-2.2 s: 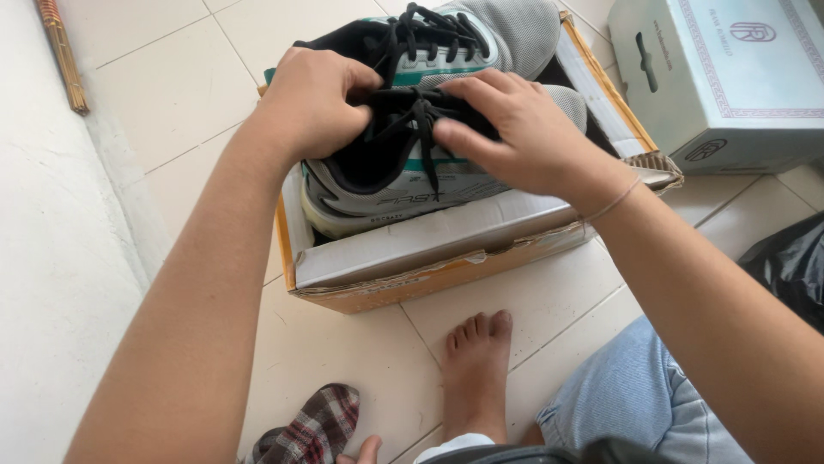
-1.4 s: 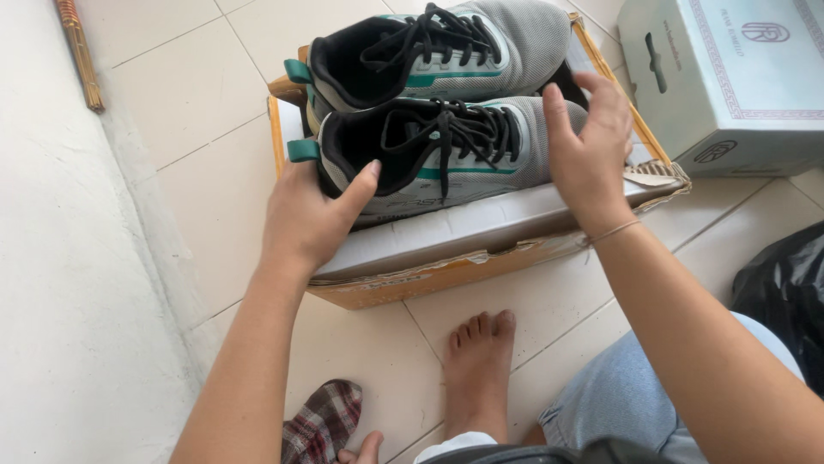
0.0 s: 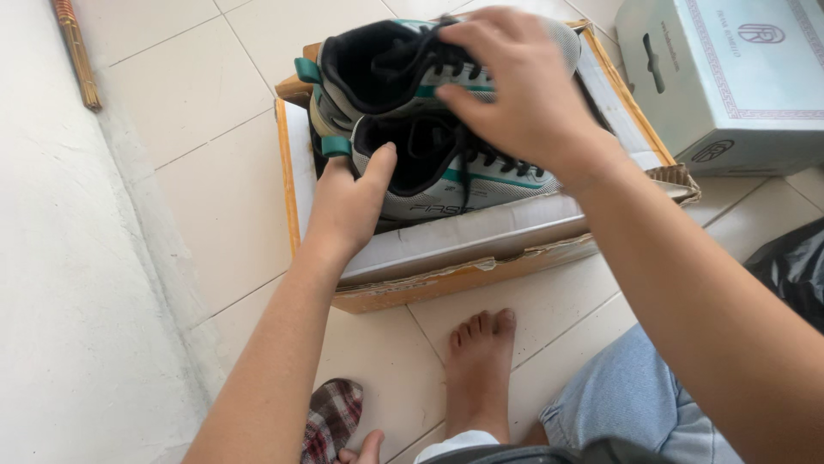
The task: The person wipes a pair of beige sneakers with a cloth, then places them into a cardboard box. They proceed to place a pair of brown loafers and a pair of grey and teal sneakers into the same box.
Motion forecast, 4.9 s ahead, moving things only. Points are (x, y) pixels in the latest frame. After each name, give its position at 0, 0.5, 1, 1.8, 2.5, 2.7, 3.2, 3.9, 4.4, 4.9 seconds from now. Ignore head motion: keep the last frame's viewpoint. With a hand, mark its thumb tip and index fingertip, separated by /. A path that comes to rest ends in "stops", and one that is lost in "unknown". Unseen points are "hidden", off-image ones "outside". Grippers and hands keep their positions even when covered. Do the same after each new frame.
grey and teal sneaker: (466, 170) (472, 166) (478, 170) (476, 162) (486, 185) (481, 184) (488, 182) (483, 180) stops
grey and teal sneaker: (438, 67) (439, 68) (439, 46) (453, 59) (467, 89) stops
left hand: (389, 147)/(371, 144) (418, 158)/(385, 147) (402, 173)/(374, 176) (382, 135)/(366, 158) (353, 127)/(362, 178) (359, 132)/(354, 179) (361, 133)/(355, 169) (341, 104)/(351, 151) (341, 63)/(305, 73) (430, 104)/(400, 92)
right hand: (453, 89)/(463, 31) (427, 113)/(393, 34) (449, 49)/(454, 11) (472, 68)/(503, 21) (490, 55)/(518, 51) (504, 98)/(532, 66) (652, 391)/(589, 371) (759, 297)/(687, 257) (457, 105)/(484, 20) (477, 130)/(469, 36)

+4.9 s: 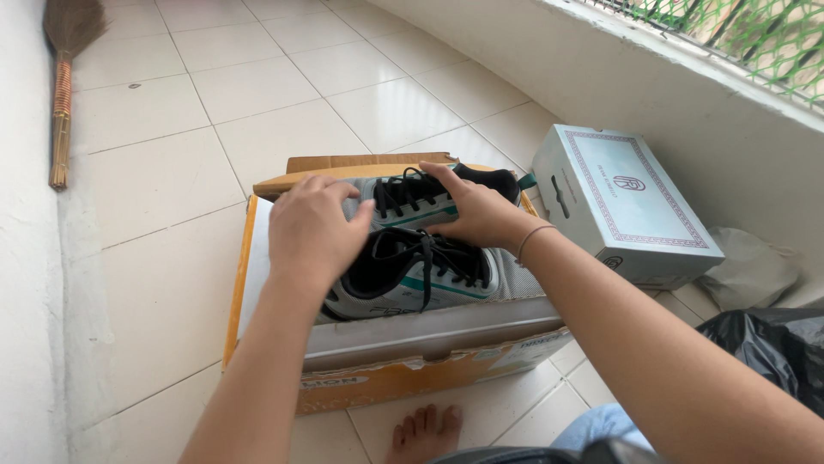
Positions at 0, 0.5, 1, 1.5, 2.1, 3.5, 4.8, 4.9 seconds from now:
grey and teal sneaker: (415, 201) (421, 169) (403, 203) (404, 206) (419, 209) (406, 202) (414, 183) (418, 193)
left hand: (383, 208)/(361, 198) (422, 293)/(383, 221) (418, 315)/(380, 238) (402, 292)/(378, 277) (370, 248)/(360, 173) (388, 236)/(370, 226) (381, 302)/(384, 265) (388, 297)/(381, 265)
right hand: (422, 233)/(418, 164) (424, 193)/(451, 142) (408, 220)/(414, 171) (430, 236)/(446, 186) (393, 314)/(405, 240) (444, 233)/(463, 202) (475, 208)/(491, 188) (467, 216)/(477, 194)

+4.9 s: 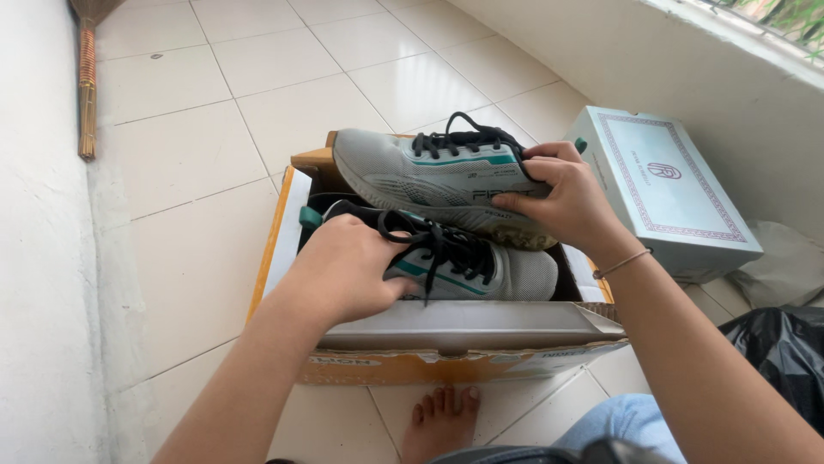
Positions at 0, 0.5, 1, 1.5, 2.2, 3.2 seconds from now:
grey and teal sneaker: (435, 260) (453, 262) stops
grey and teal sneaker: (448, 178) (443, 185) (446, 190) (448, 188) (437, 195) (437, 185)
left hand: (414, 283)/(407, 251) (444, 261)/(415, 263) (431, 302)/(404, 262) (422, 178)/(410, 169) (399, 182)/(376, 174) (389, 195)/(363, 173)
right hand: (496, 203)/(508, 181) (489, 223)/(499, 207) (502, 227)/(512, 208) (460, 179)/(479, 142) (432, 199)/(454, 166) (452, 237)/(474, 180)

